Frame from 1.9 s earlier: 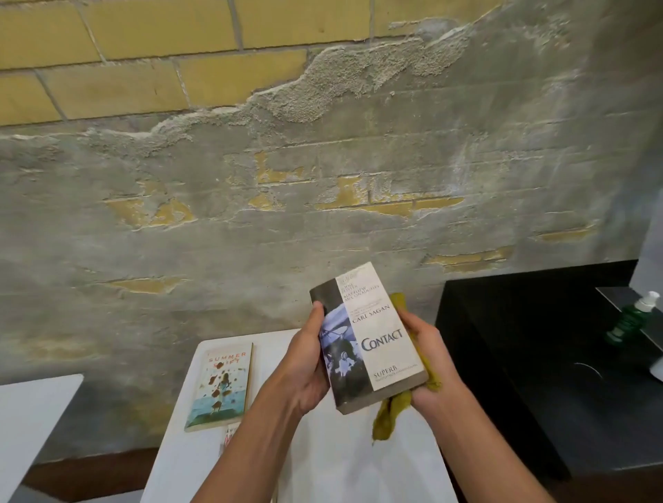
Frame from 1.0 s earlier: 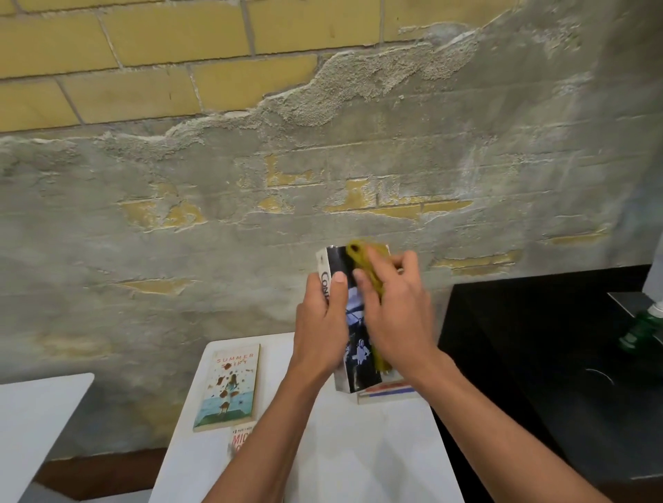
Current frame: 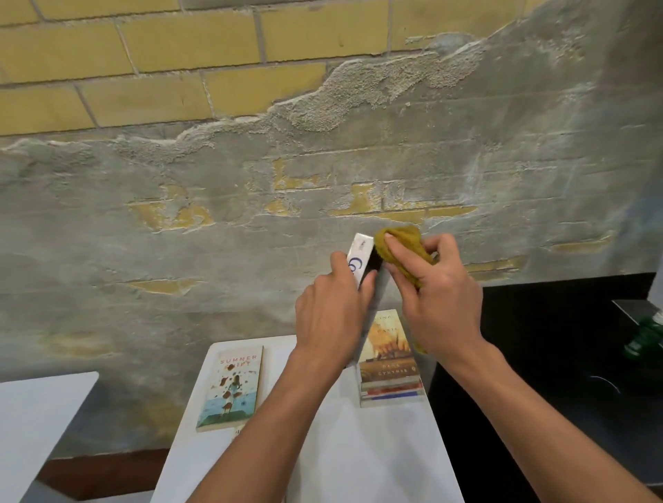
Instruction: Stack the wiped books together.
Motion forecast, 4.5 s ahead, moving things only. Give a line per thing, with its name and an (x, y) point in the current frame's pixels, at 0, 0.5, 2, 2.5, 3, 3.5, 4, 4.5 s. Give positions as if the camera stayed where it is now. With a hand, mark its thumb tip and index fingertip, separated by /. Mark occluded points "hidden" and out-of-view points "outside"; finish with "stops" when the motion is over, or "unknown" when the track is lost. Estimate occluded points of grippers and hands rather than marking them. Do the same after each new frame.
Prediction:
Contact paperback book: (363, 280) (366, 296) (349, 290) (333, 316) (337, 323) (317, 309) (315, 307) (323, 305)
yellow-green cloth: (404, 252) (385, 260) (391, 271) (337, 289) (340, 273) (366, 399) (393, 314) (353, 335)
left hand: (372, 265)/(346, 271) (372, 273)/(345, 269) (314, 245)/(334, 259) (297, 259)/(355, 276) (302, 268)/(348, 281) (273, 274)/(316, 288) (273, 266)/(316, 279) (305, 264)/(346, 275)
right hand: (391, 263)/(389, 235) (386, 284)/(364, 261) (367, 245)/(371, 222) (324, 299)/(320, 269) (325, 258)/(322, 238) (314, 370)/(297, 357) (388, 253)/(373, 254) (333, 290)/(332, 262)

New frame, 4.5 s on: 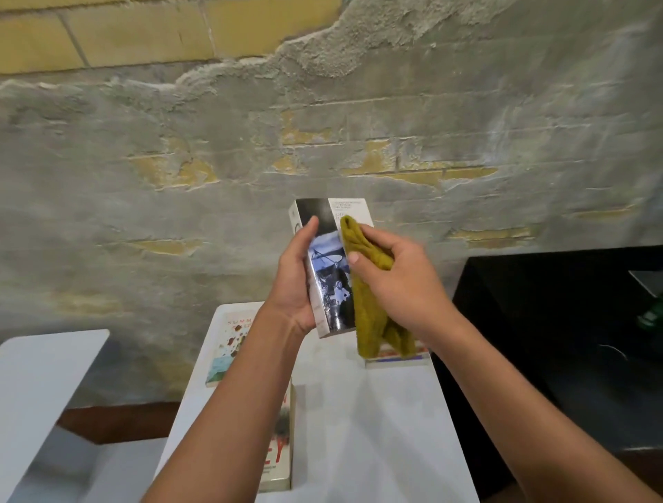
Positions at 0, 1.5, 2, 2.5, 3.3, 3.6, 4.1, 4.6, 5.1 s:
Contact paperback book: (338, 265) (291, 341) (257, 366) (226, 389) (261, 416) (263, 418) (265, 419) (264, 422) (262, 426)
yellow-green cloth: (370, 296) (314, 354) (261, 339) (325, 375) (330, 401) (332, 405) (334, 411) (312, 389) (302, 349)
left hand: (320, 222)/(363, 235) (267, 296)/(300, 310) unknown
right hand: (350, 248)/(350, 219) (301, 304)/(288, 298) (250, 351)/(245, 330) (321, 344)/(324, 334) (323, 367)/(332, 361) (325, 372)/(334, 365) (327, 380)/(335, 370) (308, 380)/(298, 368) (305, 362)/(296, 349)

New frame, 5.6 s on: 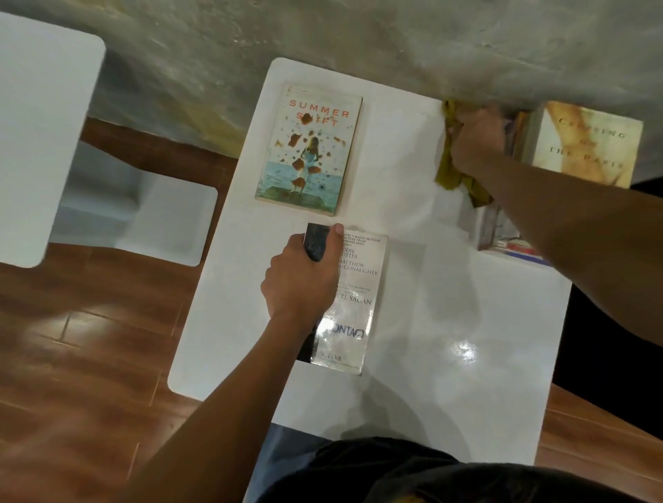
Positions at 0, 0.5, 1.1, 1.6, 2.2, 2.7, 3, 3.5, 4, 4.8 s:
Contact paperback book: (343, 299) (340, 300) (344, 300) (339, 295) (333, 295) (335, 293) (336, 294) (339, 298) (332, 308) (334, 311)
yellow-green cloth: (454, 161) (385, 177) (445, 155) (385, 192) (419, 311) (418, 340) (407, 312) (380, 378) (342, 390) (399, 420)
left hand: (338, 228)/(320, 252) (336, 227)/(319, 252) (340, 225)/(327, 254) (337, 223)/(325, 250) (336, 225)/(317, 254) (325, 227)/(323, 250) (315, 269)/(330, 291) (322, 276)/(334, 298) (315, 289)/(328, 306) (290, 287)/(315, 289)
right hand: (460, 123)/(458, 124) (394, 197)/(367, 170) (455, 126)/(445, 117) (387, 203)/(367, 180) (421, 315)/(398, 291) (405, 342)/(397, 335) (391, 286)/(382, 268) (388, 384)/(353, 368) (346, 402)/(316, 381) (396, 301)/(377, 297)

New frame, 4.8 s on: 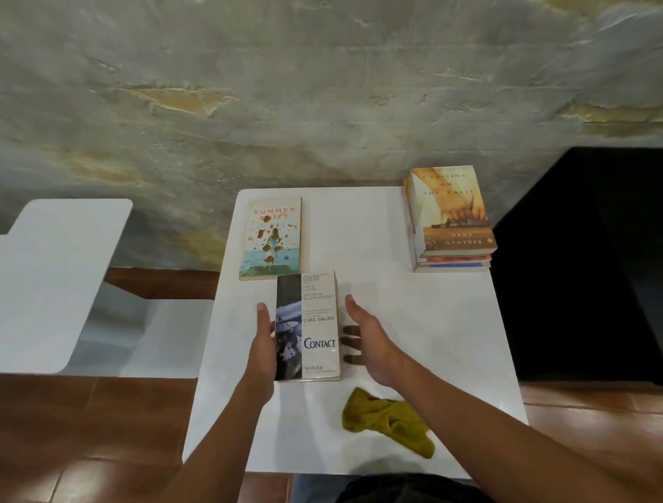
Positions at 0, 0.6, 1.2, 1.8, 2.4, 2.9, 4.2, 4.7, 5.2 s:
Contact paperback book: (307, 326) (313, 326) (342, 302) (367, 215) (379, 204) (382, 200) (389, 194) (390, 194) (397, 189)
stack of paperbacks with the Prey book: hidden hidden hidden (362, 278) (372, 263) (378, 259) (379, 254) (381, 254) (389, 228)
left hand: (267, 306)/(291, 315) (252, 297)/(300, 321) (348, 297)/(336, 287) (365, 210)/(370, 220) (376, 197)/(380, 204) (380, 193)/(384, 200) (384, 191)/(387, 197) (386, 192)/(382, 189) (361, 193)/(361, 200)
right hand: (345, 298)/(340, 311) (331, 303)/(326, 314) (360, 280)/(345, 284) (376, 203)/(373, 212) (392, 190)/(388, 199) (394, 186)/(396, 194) (405, 200)/(413, 185) (408, 199)/(412, 186) (378, 310)/(368, 306)

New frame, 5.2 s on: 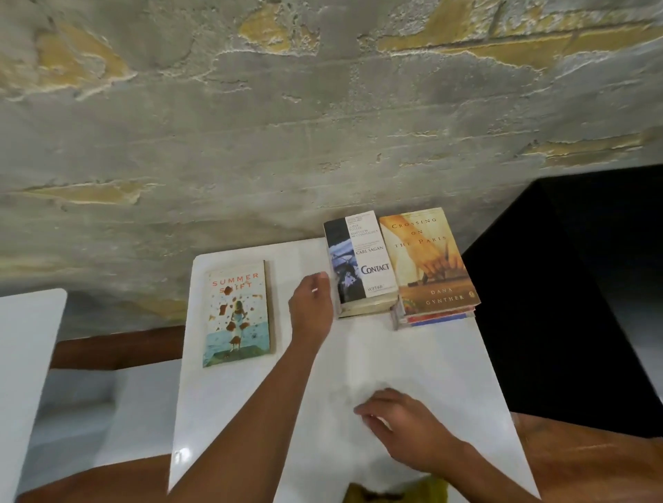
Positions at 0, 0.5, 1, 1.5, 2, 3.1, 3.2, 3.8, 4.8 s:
yellow-green cloth: (399, 493) outside (286, 448) outside (130, 468) (152, 348) (156, 341) (164, 330) (164, 303)
left hand: (322, 273)/(323, 275) (223, 449)/(219, 443) outside (166, 502)/(169, 499) (175, 468)/(172, 483) (195, 363)/(186, 380) (205, 363)/(187, 380) stops
right hand: (363, 413)/(351, 404) outside (326, 371)/(320, 347) outside (244, 404)/(240, 379) (247, 328)/(252, 320) (247, 320)/(253, 312) (244, 310)/(255, 300) (229, 280)/(243, 267)

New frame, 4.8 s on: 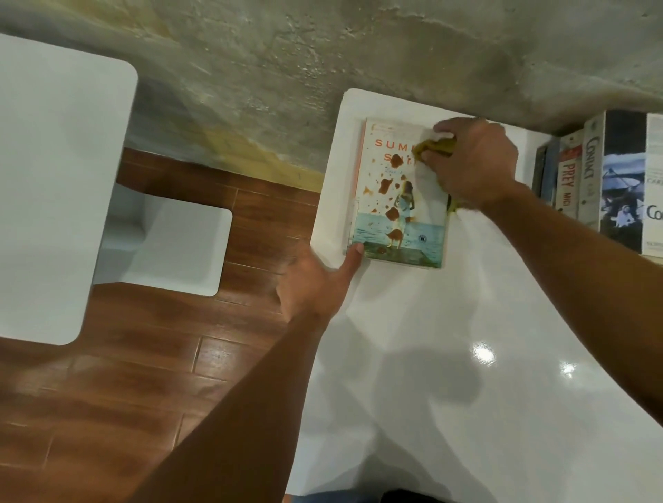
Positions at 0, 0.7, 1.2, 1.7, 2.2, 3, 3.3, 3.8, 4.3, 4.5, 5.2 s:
yellow-green cloth: (435, 150) (407, 170) (411, 148) (423, 164) (412, 169) (419, 155) (429, 156) (428, 160) (419, 188) (423, 190) (386, 221)
right hand: (422, 144)/(437, 130) (398, 164)/(408, 160) (400, 142)/(410, 138) (392, 129)/(403, 122) (370, 137)/(384, 133) (372, 133)/(382, 123) (384, 149)/(396, 141) (400, 164)/(413, 156) (398, 192)/(414, 185) (403, 196)/(418, 191) (372, 221)/(383, 217)

